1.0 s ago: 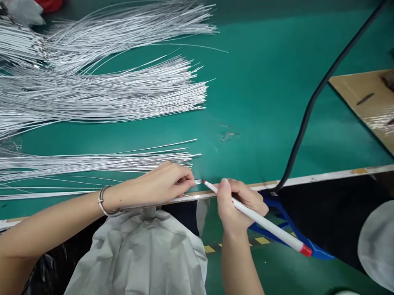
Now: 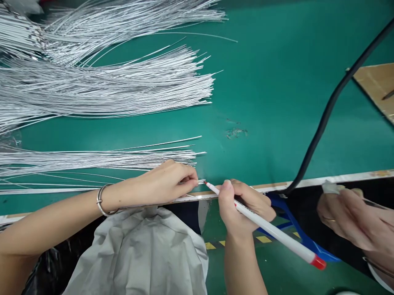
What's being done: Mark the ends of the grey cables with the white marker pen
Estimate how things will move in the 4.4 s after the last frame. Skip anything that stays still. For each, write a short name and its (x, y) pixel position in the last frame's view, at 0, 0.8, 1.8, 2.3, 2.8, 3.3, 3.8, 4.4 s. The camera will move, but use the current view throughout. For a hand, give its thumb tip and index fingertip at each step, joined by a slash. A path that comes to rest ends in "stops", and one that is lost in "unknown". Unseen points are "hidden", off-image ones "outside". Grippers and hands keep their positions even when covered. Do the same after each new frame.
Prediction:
white marker pen with red end: (265, 225) (267, 225) (265, 222) (297, 219) (286, 221) (288, 220) (284, 218) (281, 216)
small bunch of grey cables: (65, 190) (65, 191) (55, 194) outside (60, 137) (9, 122) hidden hidden
left hand: (199, 182)/(191, 194) (199, 183)/(192, 194) (200, 182)/(190, 194) (178, 65)/(163, 100) (188, 67)/(183, 80) (144, 112)/(143, 100) (83, 113)/(84, 117) (138, 175)/(140, 149)
right hand: (224, 184)/(217, 194) (223, 184)/(221, 204) (226, 181)/(221, 198) (272, 184)/(253, 200) (262, 184)/(243, 199) (261, 184)/(244, 197) (259, 183)/(245, 197) (256, 183)/(244, 197)

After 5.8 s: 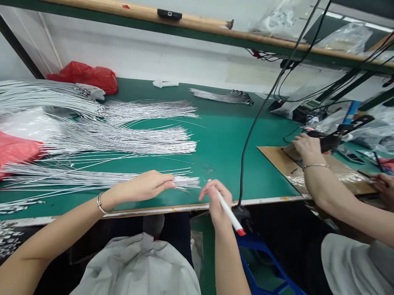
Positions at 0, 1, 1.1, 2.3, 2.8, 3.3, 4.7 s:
white marker pen with red end: (227, 209) (225, 231) (222, 237) (213, 224) (216, 224) (216, 224) (214, 216)
small bunch of grey cables: (98, 187) (100, 196) (101, 197) (103, 195) (106, 195) (108, 193) (106, 188)
left hand: (176, 184)/(170, 192) (187, 198)/(181, 206) (187, 196)/(181, 206) (187, 200)/(185, 205) (190, 200)/(185, 206) (190, 202)/(185, 208) (186, 195)/(179, 201)
right hand: (207, 184)/(204, 192) (210, 197)/(204, 188) (212, 199)/(209, 185) (191, 197)/(193, 212) (193, 200)/(195, 211) (191, 201)/(194, 213) (189, 194)/(192, 205)

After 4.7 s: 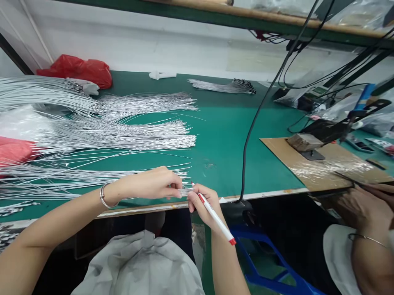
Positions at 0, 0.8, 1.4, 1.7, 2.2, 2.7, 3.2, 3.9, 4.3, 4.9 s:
white marker pen with red end: (214, 215) (215, 211) (212, 210) (212, 211) (214, 221) (206, 208) (196, 207) (212, 205) (212, 212) (210, 208)
small bunch of grey cables: (98, 189) (102, 187) (100, 185) (98, 186) (99, 185) (102, 188) (104, 185) stops
left hand: (183, 194)/(177, 200) (189, 192)/(183, 198) (185, 190)/(181, 196) (189, 192)/(180, 198) (186, 185)/(179, 194) (182, 180)/(176, 187) (186, 177)/(176, 186) (189, 184)/(186, 191) (189, 182)/(184, 188) (190, 183)/(190, 189)
right hand: (188, 192)/(191, 203) (189, 188)/(192, 200) (187, 185)/(186, 197) (187, 186)/(189, 201) (199, 185)/(194, 173) (199, 184)/(199, 173) (191, 185)/(190, 168) (193, 180)/(193, 193) (199, 183)/(195, 172) (191, 183)/(191, 193)

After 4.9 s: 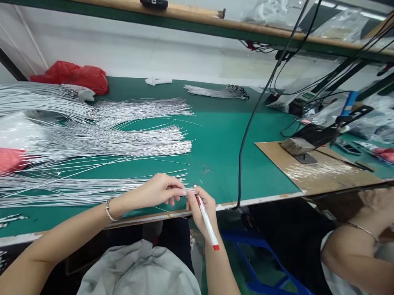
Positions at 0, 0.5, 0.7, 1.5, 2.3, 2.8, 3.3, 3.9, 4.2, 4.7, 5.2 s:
white marker pen with red end: (207, 219) (208, 216) (208, 214) (205, 225) (212, 213) (212, 215) (214, 218) (213, 223) (217, 222) (216, 241) (221, 229)
small bunch of grey cables: (98, 197) (99, 198) (99, 197) (101, 197) (101, 198) (101, 197) (102, 199) (103, 199) (105, 199) stops
left hand: (186, 192)/(186, 199) (186, 196)/(182, 205) (186, 196)/(181, 203) (186, 189)/(176, 201) (190, 196)/(184, 202) (191, 196)/(185, 201) (191, 194)/(185, 203) (193, 197)/(189, 207) (193, 201)/(188, 209) (194, 194)/(187, 203) (195, 198)/(188, 205)
right hand: (188, 192)/(188, 202) (189, 189)/(187, 202) (189, 188)/(188, 202) (195, 191)/(194, 176) (192, 189)/(195, 202) (193, 188)/(192, 199) (195, 190)/(192, 197) (193, 196)/(191, 196) (193, 193)/(197, 207) (200, 201)/(194, 187) (195, 195)/(194, 201)

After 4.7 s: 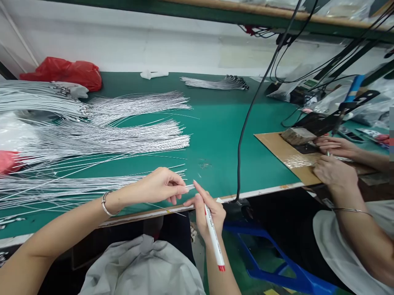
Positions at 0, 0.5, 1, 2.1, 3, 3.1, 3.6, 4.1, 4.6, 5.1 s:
white marker pen with red end: (214, 236) (218, 224) (217, 223) (219, 221) (225, 235) (217, 239) (208, 240) (235, 218) (225, 212) (225, 213)
small bunch of grey cables: (98, 201) (100, 201) (99, 201) (102, 206) (103, 208) (104, 209) (111, 212) (113, 217) (119, 213) (119, 214)
left hand: (190, 189)/(184, 199) (192, 193)/(185, 201) (192, 193)/(185, 200) (193, 196)/(189, 200) (192, 193)/(183, 205) (192, 193)/(184, 205) (197, 192)/(190, 204) (190, 198)/(184, 208) stops
right hand: (197, 197)/(191, 182) (191, 191)/(191, 197) (191, 191)/(191, 194) (193, 193)/(193, 195) (205, 193)/(197, 181) (200, 200)/(196, 183) (196, 201)/(200, 183) (220, 193)/(214, 197) (201, 192)/(200, 203) (201, 193)/(200, 205)

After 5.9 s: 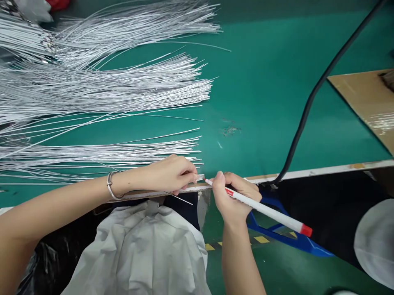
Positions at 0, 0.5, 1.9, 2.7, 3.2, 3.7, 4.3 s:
white marker pen with red end: (257, 206) (258, 206) (258, 203) (167, 185) (158, 177) stops
small bunch of grey cables: (92, 204) (92, 204) (90, 205) hidden hidden hidden (60, 106)
right hand: (217, 174)/(215, 192) (216, 175)/(214, 192) (220, 171)/(214, 185) (156, 170)/(151, 146) (152, 163)/(145, 147) stops

